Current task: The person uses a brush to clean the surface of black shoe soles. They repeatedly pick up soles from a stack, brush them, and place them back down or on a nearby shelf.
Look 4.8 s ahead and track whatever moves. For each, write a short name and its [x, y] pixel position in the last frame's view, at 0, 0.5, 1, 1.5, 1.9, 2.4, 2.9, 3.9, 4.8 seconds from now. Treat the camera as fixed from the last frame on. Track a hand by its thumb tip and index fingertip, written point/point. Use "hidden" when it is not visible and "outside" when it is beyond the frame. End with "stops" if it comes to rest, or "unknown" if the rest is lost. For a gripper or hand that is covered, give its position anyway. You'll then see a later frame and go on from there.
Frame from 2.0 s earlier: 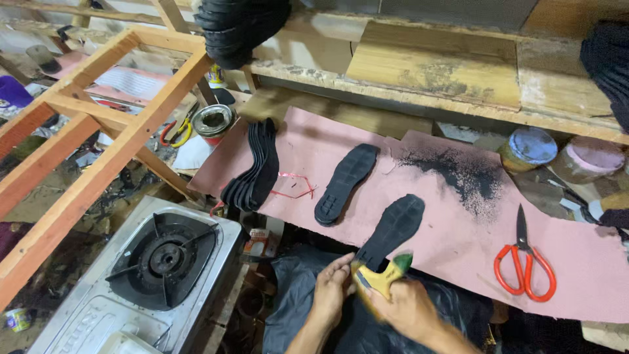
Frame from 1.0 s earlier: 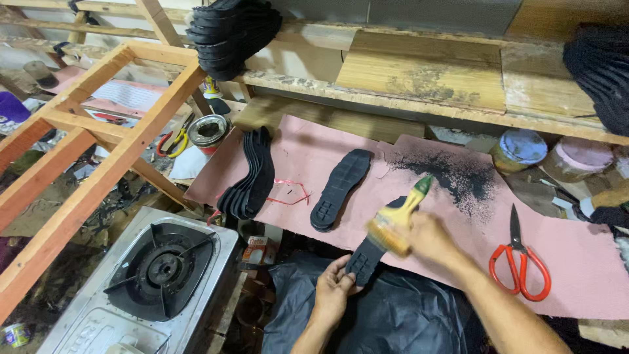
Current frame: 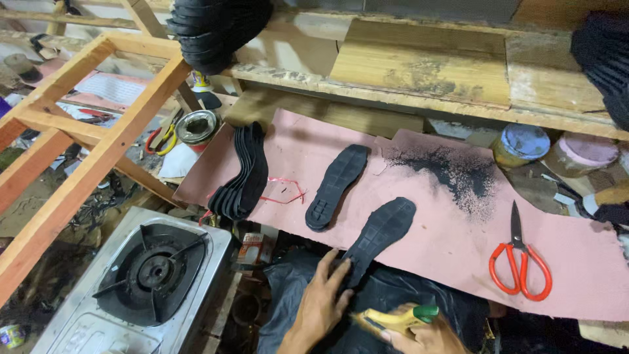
wide paintbrush with green-tipped wooden handle: [393, 321] [385, 332] [412, 273] [390, 231] [381, 261] [448, 185] [462, 207] [366, 253] [453, 195]
black rubber shoe sole: [375, 239] [383, 204] [394, 234] [397, 231] [400, 232] [397, 237] [406, 250] [371, 224] [346, 176]
left hand: [348, 295]/[346, 263] [342, 229]/[352, 226] [339, 266]/[338, 258] [355, 262]/[353, 261] [356, 263]/[355, 260] [357, 269]/[355, 261] [355, 264]/[353, 252] [340, 277]/[346, 267] [313, 209]/[317, 199]
right hand: [388, 336]/[385, 315] [384, 352]/[379, 331] [399, 292]/[403, 286] [388, 245]/[396, 251] [387, 270]/[393, 268] [437, 192]/[453, 200] [446, 212]/[452, 217] [366, 263]/[371, 261] [439, 195]/[443, 198]

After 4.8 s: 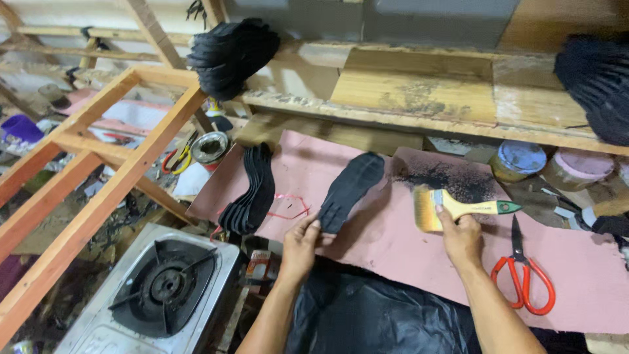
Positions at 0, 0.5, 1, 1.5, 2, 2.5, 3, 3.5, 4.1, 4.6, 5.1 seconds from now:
wide paintbrush with green-tipped wooden handle: [454, 208] [452, 211] [452, 211] [447, 213] [438, 213] [453, 206] [385, 226] [385, 275] [379, 303] [389, 282] [380, 271]
black rubber shoe sole: [349, 191] [343, 195] [340, 199] stops
black rubber shoe sole: [264, 191] [264, 191] [264, 191] [264, 189] [264, 187] [363, 243] [369, 253] [383, 245] [383, 248] [386, 245] [382, 254]
left hand: [317, 223]/[321, 214] [338, 232]/[324, 209] [330, 231]/[313, 212] [271, 162]/[270, 141] [271, 145]/[272, 120] [333, 270]/[329, 255] [342, 287]/[340, 269] [347, 291]/[345, 272] [348, 293]/[350, 273] [326, 281]/[347, 277] [335, 288]/[348, 274]
right hand: [440, 209]/[446, 212] [436, 211]/[442, 216] [438, 211]/[444, 216] [432, 214]/[439, 221] [426, 212]/[432, 227] [445, 206]/[444, 210] [385, 238]/[387, 242] [388, 262]/[389, 254] [378, 306]/[382, 297] [375, 299]/[381, 296] [368, 288]/[377, 287]

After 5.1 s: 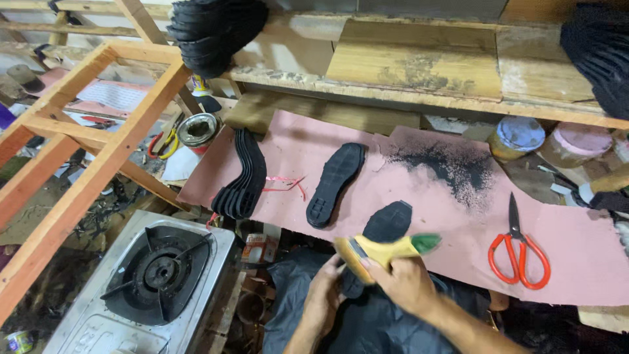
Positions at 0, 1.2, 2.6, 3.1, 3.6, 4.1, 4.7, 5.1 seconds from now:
wide paintbrush with green-tipped wooden handle: [378, 253] [458, 208] [364, 263] [454, 175] [473, 198] [443, 170] [456, 183] [457, 184]
black rubber shoe sole: [379, 236] [385, 232] [391, 220] [390, 223] [370, 216] [369, 220] [335, 181] [334, 183]
left hand: [333, 271]/[345, 257] [358, 277]/[356, 256] [345, 252]/[351, 244] [361, 261]/[352, 245] [345, 249]/[341, 235] [341, 255]/[339, 237] [309, 211]/[306, 202] [291, 192]/[283, 186]
right hand: [366, 271]/[375, 268] [446, 213]/[451, 218] [377, 265]/[378, 261] [443, 184]/[453, 199] [456, 196]/[454, 193] [430, 175]/[439, 183] [443, 185]/[448, 188] [445, 184]/[451, 185]

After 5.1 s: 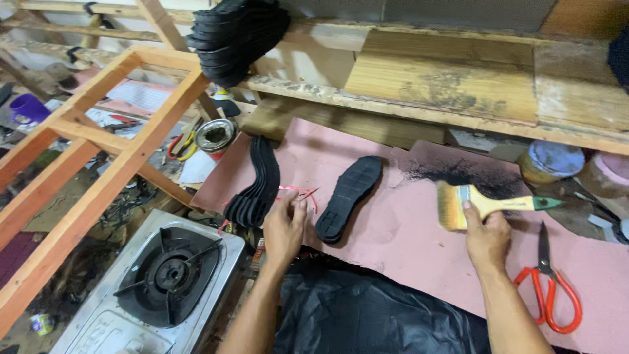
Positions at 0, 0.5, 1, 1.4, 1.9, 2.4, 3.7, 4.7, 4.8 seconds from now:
wide paintbrush with green-tipped wooden handle: [481, 205] [477, 204] [475, 205] [473, 204] [483, 204] [469, 188] [419, 280] [405, 233] [378, 278]
black rubber shoe sole: [269, 181] [269, 181] [271, 180] [287, 190] [390, 255] [394, 258] [416, 244] [404, 257] [414, 249]
left hand: [302, 203]/[295, 195] [269, 217]/[255, 201] [267, 222]/[258, 206] [270, 208]/[271, 203] [346, 277]/[345, 266] [349, 289]/[350, 276] [352, 267]/[370, 264] [372, 281]/[369, 269] [371, 281]/[370, 271]
right hand: [467, 205]/[474, 206] [465, 205]/[471, 206] [461, 204]/[469, 211] [460, 204]/[467, 211] [466, 203]/[469, 206] [447, 206]/[452, 213] [404, 288]/[411, 298] [412, 254]/[410, 245] [388, 283]/[391, 274]

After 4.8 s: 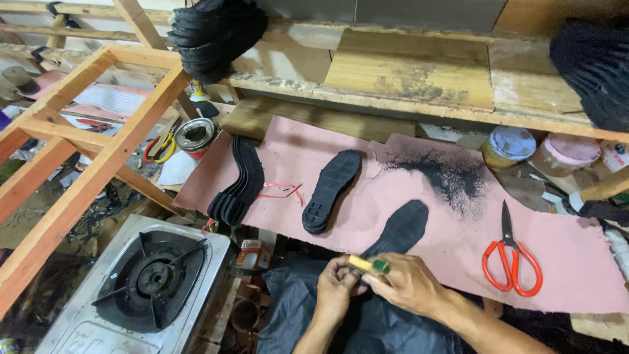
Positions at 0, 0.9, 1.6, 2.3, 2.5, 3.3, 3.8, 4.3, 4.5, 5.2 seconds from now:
wide paintbrush with green-tipped wooden handle: [364, 265] [392, 232] [454, 195] [459, 205] [461, 205] [457, 205] [458, 201] [401, 180] [399, 191] [378, 299]
black rubber shoe sole: [395, 237] [381, 237] [373, 232] [335, 184] [331, 188] stops
black rubber shoe sole: [252, 179] [252, 179] [252, 179] [252, 179] [252, 179] [268, 195] [371, 241] [372, 240] [371, 244] [382, 245]
left hand: [357, 270]/[354, 261] [345, 267]/[349, 263] [336, 257]/[341, 251] [322, 229]/[317, 218] [286, 215]/[277, 203] [249, 219]/[245, 207] [348, 269]/[346, 259] [339, 281]/[338, 268] [342, 280]/[341, 265] [344, 283]/[344, 269]
right hand: [373, 269]/[375, 261] [386, 238]/[396, 237] [441, 197]/[452, 209] [444, 205]/[451, 211] [446, 204]/[453, 206] [442, 205]/[449, 209] [445, 200]/[450, 206] [384, 197]/[381, 184] [393, 198]/[397, 200] [375, 301]/[378, 290]

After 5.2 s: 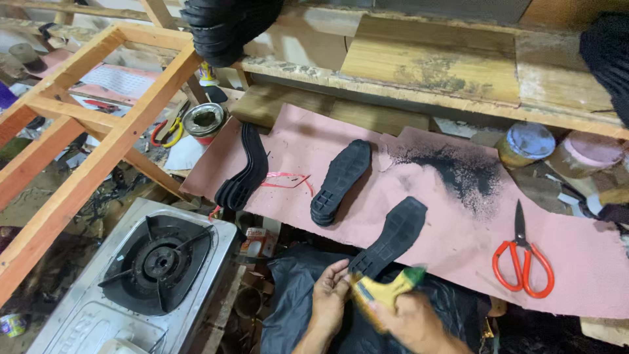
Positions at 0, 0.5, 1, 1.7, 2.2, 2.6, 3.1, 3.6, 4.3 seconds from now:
wide paintbrush with green-tipped wooden handle: [383, 293] [390, 281] [394, 258] [433, 207] [474, 197] [403, 217] [437, 184] [402, 217] [458, 225]
black rubber shoe sole: [389, 239] [398, 235] [398, 233] [386, 252] [387, 231] [383, 239] [392, 232] [391, 235] [389, 242]
left hand: [349, 276]/[349, 262] [339, 270]/[350, 259] [351, 271]/[355, 261] [354, 277]/[352, 264] [354, 255]/[354, 242] [353, 264]/[353, 247] [354, 264]/[353, 248] [355, 264]/[353, 249] [370, 271]/[367, 253]
right hand: [380, 295]/[383, 284] [384, 293]/[392, 289] [384, 272]/[403, 275] [427, 213]/[440, 226] [456, 200]/[460, 202] [390, 233]/[397, 239] [431, 208]/[432, 205] [396, 230]/[402, 227] [442, 230]/[450, 230]

